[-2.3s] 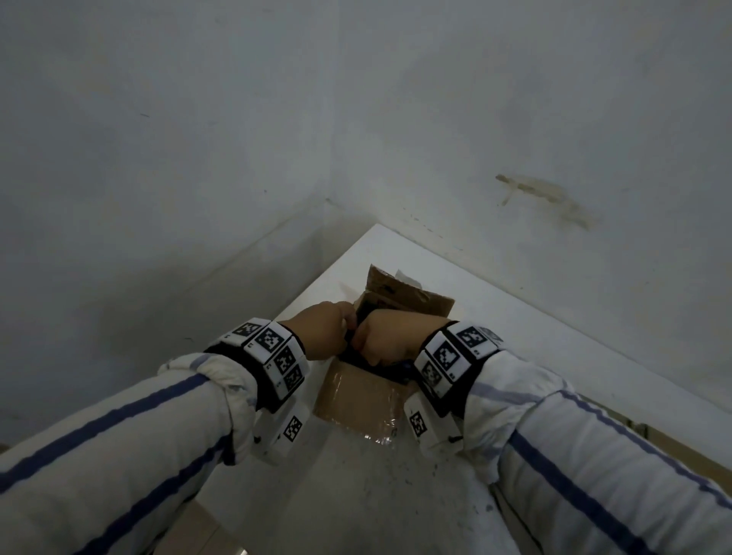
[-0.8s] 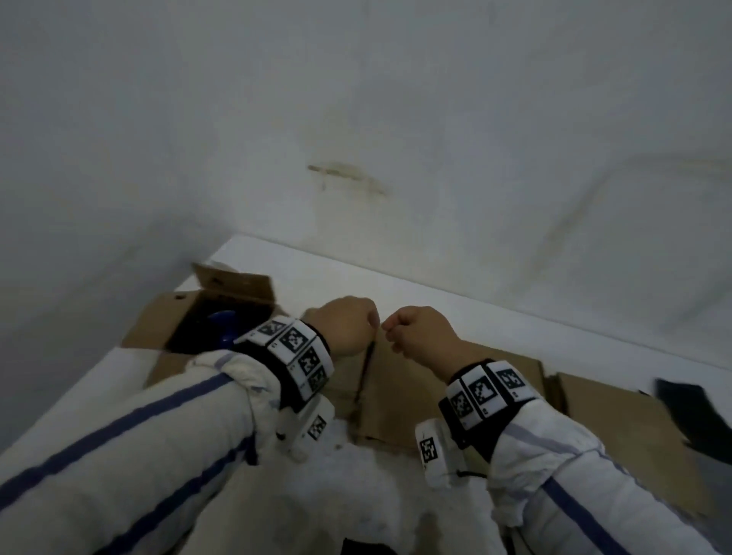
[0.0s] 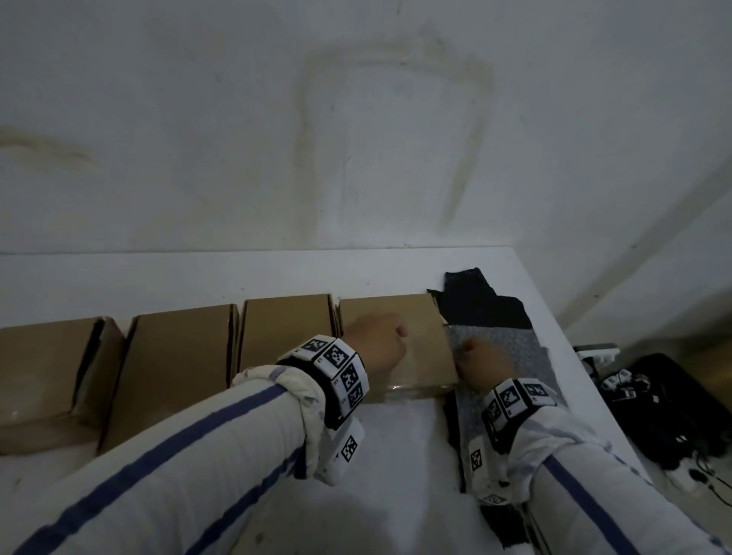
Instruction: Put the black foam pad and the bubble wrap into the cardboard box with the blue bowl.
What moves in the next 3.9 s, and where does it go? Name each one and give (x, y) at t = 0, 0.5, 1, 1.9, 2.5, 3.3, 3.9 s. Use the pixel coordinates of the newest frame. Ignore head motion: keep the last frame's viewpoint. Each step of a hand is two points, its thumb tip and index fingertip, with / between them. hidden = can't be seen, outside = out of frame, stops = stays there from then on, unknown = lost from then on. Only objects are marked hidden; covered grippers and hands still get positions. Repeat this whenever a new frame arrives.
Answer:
clear bubble wrap: (501, 383) (491, 381) (421, 345) (41, 355) outside outside outside
left hand: (396, 344)/(403, 335) (403, 338)/(409, 332) (431, 328)/(432, 322) (16, 319)/(22, 311) outside outside outside
right hand: (460, 358)/(458, 366) (463, 342)/(475, 349) (407, 299)/(414, 303) (33, 306)/outside outside outside outside

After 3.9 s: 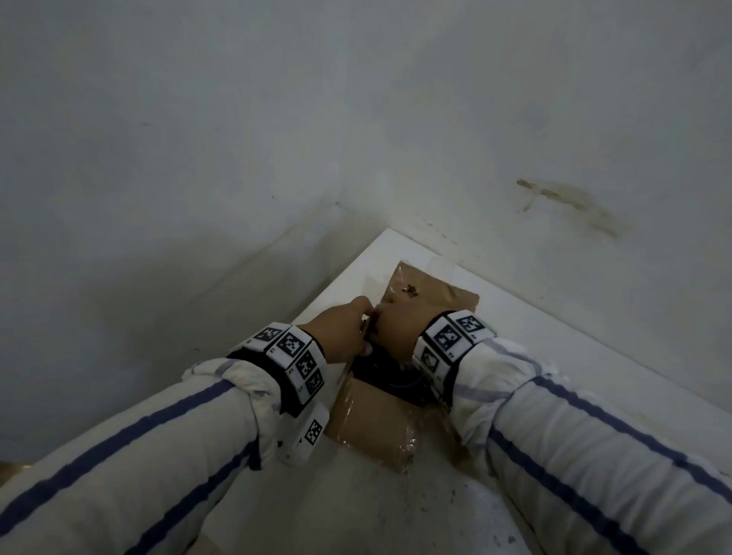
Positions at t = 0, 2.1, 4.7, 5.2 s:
clear bubble wrap: (368, 330) (392, 335) (380, 341) (381, 338)
left hand: (367, 350)/(371, 311) (384, 358)/(366, 319) (364, 343)/(364, 336) (366, 343)/(369, 326)
right hand: (385, 344)/(382, 325) (406, 322)/(390, 310) (395, 337)/(386, 333) unknown

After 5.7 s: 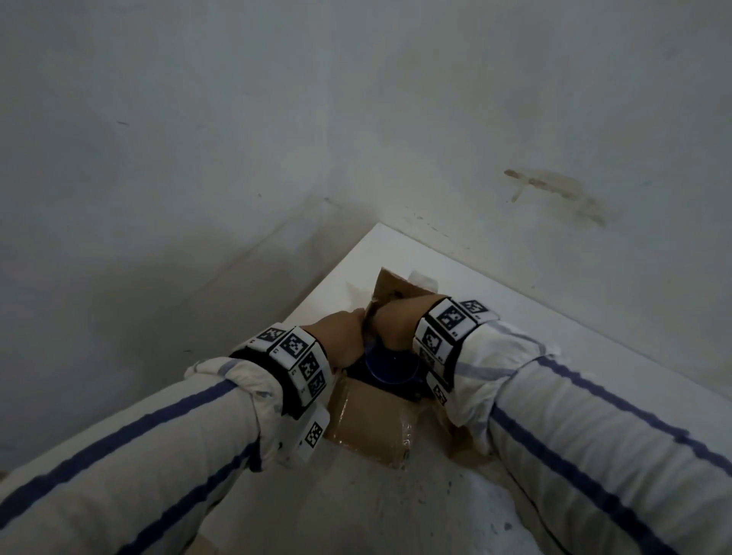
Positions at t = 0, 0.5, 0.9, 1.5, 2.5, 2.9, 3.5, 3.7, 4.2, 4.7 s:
small black foam pad: hidden hidden hidden outside outside outside (513, 416) (430, 375) (420, 360) (426, 361)
left hand: (359, 341)/(360, 318) (361, 326)/(353, 315) (561, 403)/(551, 389) outside outside outside (487, 375)/(483, 357) (424, 332)/(421, 314) (366, 353)/(372, 311) (362, 349)/(367, 309)
right hand: (442, 348)/(431, 313) (439, 327)/(404, 315) (603, 426)/(571, 399) outside outside outside (506, 404)/(496, 341) (437, 361)/(413, 309) (423, 342)/(423, 338) (439, 358)/(434, 359)

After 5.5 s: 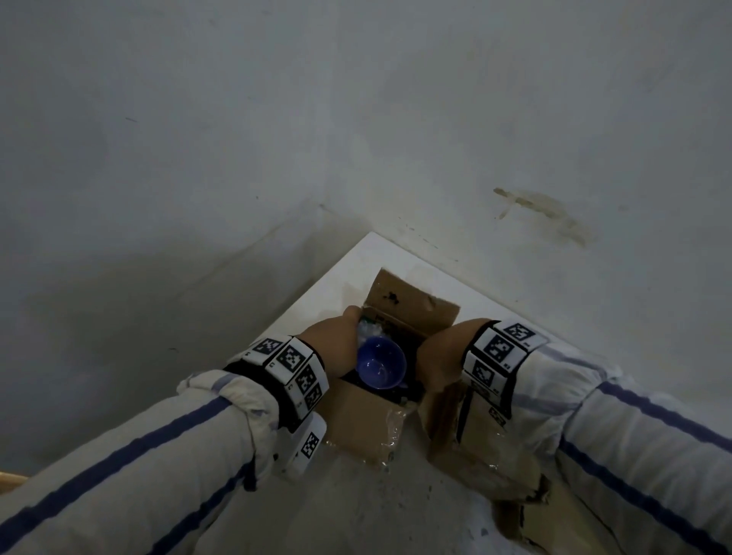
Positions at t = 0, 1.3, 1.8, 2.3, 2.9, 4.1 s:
black bubble wrap sheet: outside outside outside outside outside (396, 374)
left hand: (355, 356)/(359, 315) outside outside outside outside (362, 351)/(348, 289)
right hand: (429, 388)/(429, 391) outside outside outside outside (452, 353)/(451, 329)

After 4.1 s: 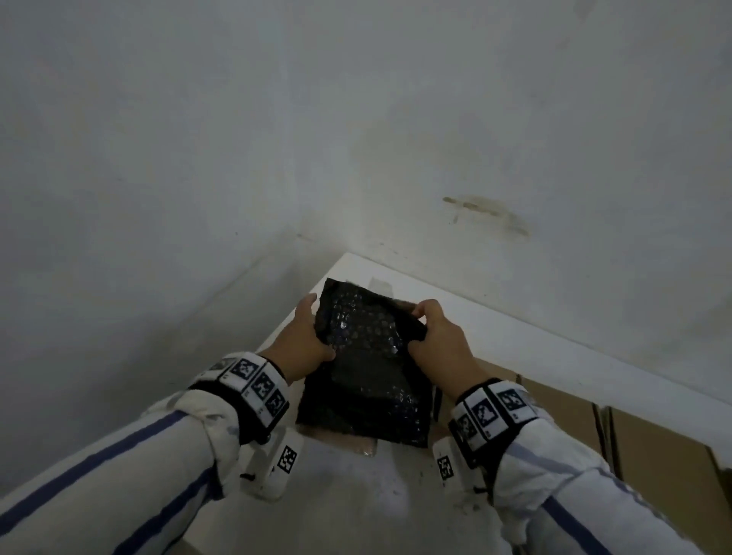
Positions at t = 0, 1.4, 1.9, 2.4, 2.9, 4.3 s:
black bubble wrap sheet: (368, 364) (362, 360) (354, 363) (366, 355) (365, 363) (353, 347)
left hand: (339, 350)/(322, 299) (341, 361)/(342, 348) (339, 383)/(339, 357) (338, 359)/(352, 341) (332, 371)/(353, 335) (523, 389)/(525, 386)
right hand: (417, 340)/(412, 319) (393, 398)/(380, 376) (377, 378)/(378, 381) (376, 395)/(380, 394) (390, 373)/(402, 366) (552, 388)/(540, 392)

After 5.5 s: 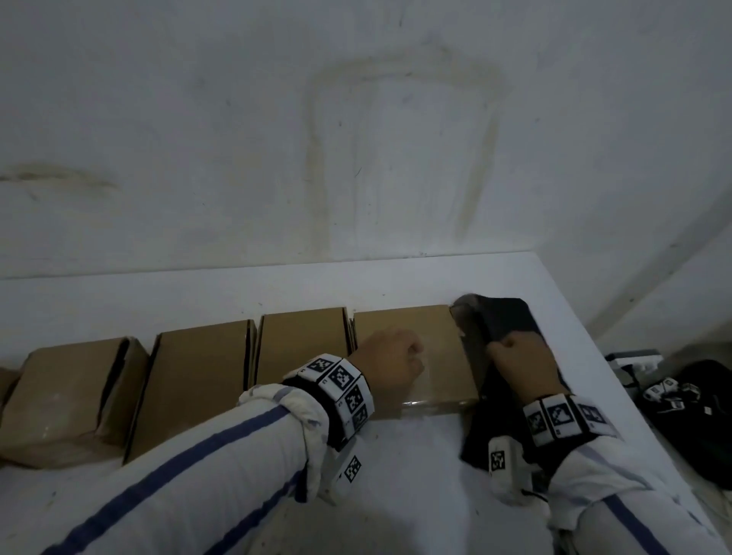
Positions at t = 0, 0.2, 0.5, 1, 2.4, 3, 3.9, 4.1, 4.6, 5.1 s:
black padded sheet with pointed end: (506, 378) (439, 346) (301, 350) outside outside outside outside outside outside outside
left hand: (423, 358)/(422, 350) (447, 312)/(446, 321) (298, 288)/(312, 289) outside outside outside outside outside outside outside
right hand: (493, 349)/(502, 364) (436, 310)/(441, 321) (356, 288)/(341, 281) (137, 315)/(114, 280) outside outside outside outside outside outside

